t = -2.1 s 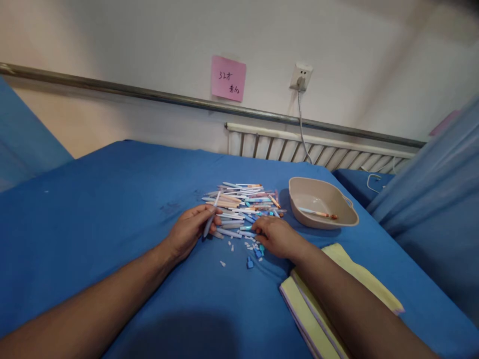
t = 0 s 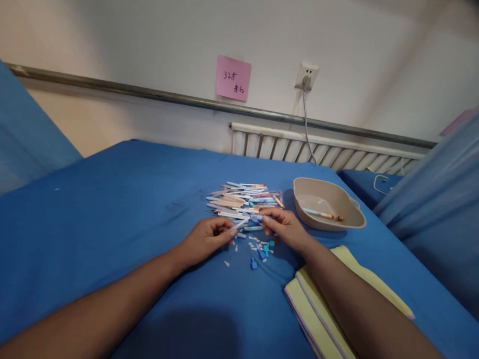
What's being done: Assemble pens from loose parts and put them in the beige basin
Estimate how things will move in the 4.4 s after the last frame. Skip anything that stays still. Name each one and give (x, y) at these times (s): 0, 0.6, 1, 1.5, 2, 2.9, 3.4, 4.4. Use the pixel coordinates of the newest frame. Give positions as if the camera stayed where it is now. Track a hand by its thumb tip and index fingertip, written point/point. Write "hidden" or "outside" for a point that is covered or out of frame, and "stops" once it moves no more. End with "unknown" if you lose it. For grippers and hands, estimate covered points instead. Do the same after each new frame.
light blue pen body with refill: (234, 229) (232, 233) (232, 235) (231, 232) (231, 225) (234, 234) (236, 220) (234, 219)
blue upper pen barrel: (257, 217) (250, 229) (249, 232) (245, 231) (246, 226) (252, 232) (246, 209) (242, 209)
left hand: (239, 233)/(238, 236) (239, 238)/(241, 241) (240, 240)/(241, 244) (236, 226)/(230, 239) (237, 229)/(233, 223) (238, 238)/(242, 235) (239, 228)/(239, 224) (233, 225)/(234, 227)
right hand: (263, 219)/(257, 217) (255, 234)/(248, 231) (252, 238)/(245, 235) (253, 236)/(246, 232) (254, 232)/(249, 229) (252, 239)/(247, 229) (266, 219)/(269, 225) (277, 232)/(275, 230)

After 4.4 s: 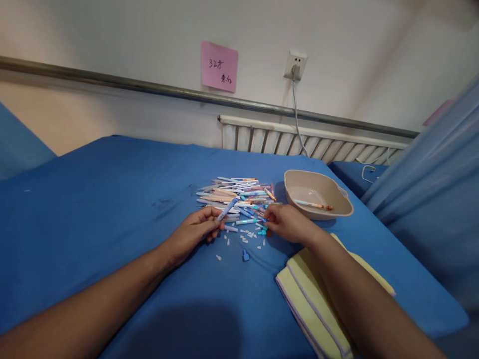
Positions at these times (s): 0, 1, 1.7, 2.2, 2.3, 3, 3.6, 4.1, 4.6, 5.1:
light blue pen body with refill: (223, 214) (225, 215) (227, 222) (224, 226) (224, 226) (228, 228) (229, 227) (236, 234) (229, 225) (282, 178)
blue upper pen barrel: (231, 204) (233, 208) (236, 217) (238, 221) (238, 221) (241, 224) (242, 223) (247, 229) (237, 208) (288, 161)
teal pen topper: hidden hidden (255, 214) (255, 219) (256, 218) (253, 220) (253, 219) (258, 224) (242, 196) (294, 143)
left hand: (223, 221)/(224, 223) (225, 224)/(226, 224) (226, 226)/(227, 230) (226, 228)/(228, 230) (226, 228)/(229, 231) (228, 232)/(230, 235) (229, 231)/(229, 239) (235, 237)/(236, 244) (233, 226)/(233, 227) (287, 179)/(281, 179)
right hand: (268, 225)/(266, 224) (266, 231)/(266, 229) (257, 219)/(255, 214) (257, 223)/(252, 218) (257, 223)/(251, 218) (252, 222)/(258, 230) (254, 223)/(256, 225) (266, 212)/(256, 233) (249, 219)/(252, 230) (245, 222)/(247, 225)

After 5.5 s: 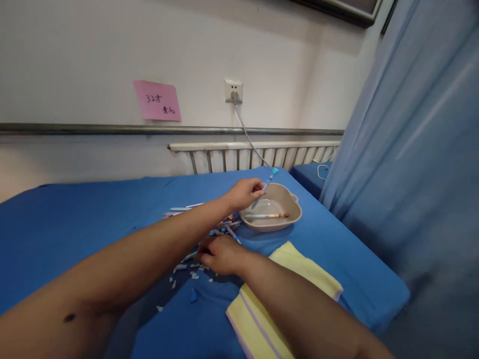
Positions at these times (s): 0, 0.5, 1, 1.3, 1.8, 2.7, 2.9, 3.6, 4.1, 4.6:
light blue pen body with refill: (261, 193) (271, 204) (271, 210) (270, 221) stops
blue upper pen barrel: (269, 182) (278, 201) (278, 209) (280, 220) stops
teal pen topper: (275, 171) (285, 200) (285, 209) (288, 219) stops
translucent grey pen barrel: hidden hidden hidden hidden hidden (153, 289) (152, 286) (172, 289) (180, 285) (147, 303)
left hand: (264, 194)/(263, 193) (265, 209)/(266, 207) (264, 213)/(266, 212) (263, 212)/(266, 210) (147, 244)/(151, 238) (149, 292)/(149, 289) (151, 282)/(152, 286) (170, 282)/(169, 306) (173, 291)/(179, 297) (153, 314)/(148, 324)
right hand: (197, 259)/(198, 259) (195, 255)/(194, 248) (194, 255)/(189, 241) (197, 257)/(194, 246) (206, 242)/(208, 248) (202, 255)/(209, 260) (202, 254)/(209, 259) (184, 282)/(182, 282) (188, 272)/(199, 283) (201, 252)/(204, 269)

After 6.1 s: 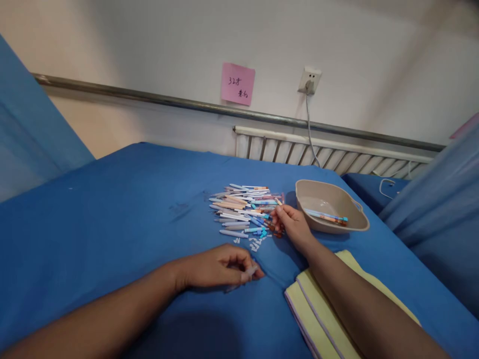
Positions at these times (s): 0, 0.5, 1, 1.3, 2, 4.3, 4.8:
translucent grey pen barrel: (244, 276) (238, 235) (232, 237) (222, 225) (199, 207) (217, 234) (213, 237)
left hand: (253, 280)/(251, 284) (242, 238)/(241, 244) (237, 242)/(231, 247) (231, 220)/(227, 225) (204, 197)/(204, 196) unknown
right hand: (277, 206)/(273, 216) (272, 213)/(269, 222) (259, 241)/(257, 246) (261, 233)/(259, 238) (264, 228)/(263, 234) (227, 218)/(230, 227) (226, 220)/(228, 229)

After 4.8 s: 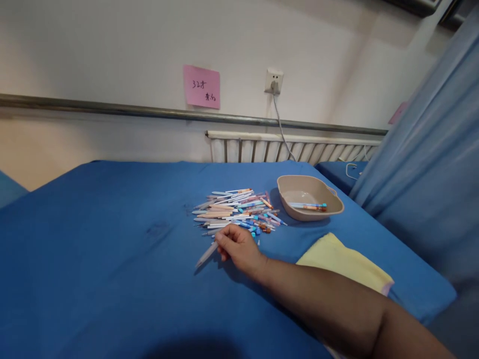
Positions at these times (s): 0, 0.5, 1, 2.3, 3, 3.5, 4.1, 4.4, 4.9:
translucent grey pen barrel: (207, 254) (210, 254) (210, 255) (179, 216) (183, 216) (184, 217) (181, 217) hidden hidden
right hand: (218, 234)/(222, 242) (220, 235)/(223, 245) (220, 235)/(223, 246) (246, 213)/(241, 211) (246, 221)/(241, 220) (242, 225)/(238, 226) (240, 226)/(236, 227) (235, 236)/(231, 234) (237, 237)/(233, 236)

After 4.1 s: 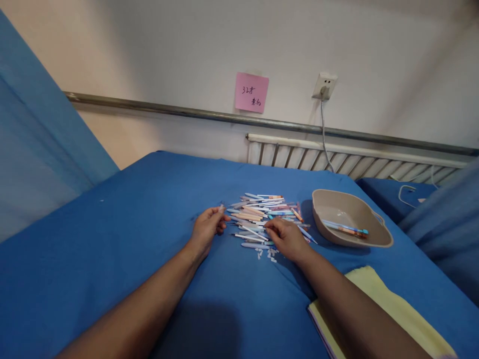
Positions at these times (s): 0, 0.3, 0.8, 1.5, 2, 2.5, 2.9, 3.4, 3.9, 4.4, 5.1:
translucent grey pen barrel: (219, 210) hidden hidden hidden hidden hidden (221, 222) (229, 238) (238, 253) (236, 235) (236, 234)
white pen refill: (254, 232) (250, 231) (250, 232) (252, 232) (256, 227) (258, 233) (255, 225) (266, 216) (266, 214) (266, 215) (255, 229)
left hand: (227, 208)/(225, 213) (226, 214)/(223, 215) (234, 230)/(240, 226) (238, 231)/(241, 231) (243, 227)/(241, 235) (249, 230)/(247, 237) (230, 211)/(240, 217) (255, 264)/(252, 262) (247, 260)/(247, 255) (243, 226)/(244, 234) (243, 230)/(240, 227)
right hand: (269, 231)/(264, 229) (263, 238)/(259, 235) (264, 240)/(261, 238) (266, 236)/(260, 232) (267, 225)/(266, 223) (261, 236)/(257, 238) (262, 231)/(260, 235) (270, 220)/(267, 227) (270, 220)/(269, 226) (270, 221)/(269, 225) (266, 232)/(264, 235)

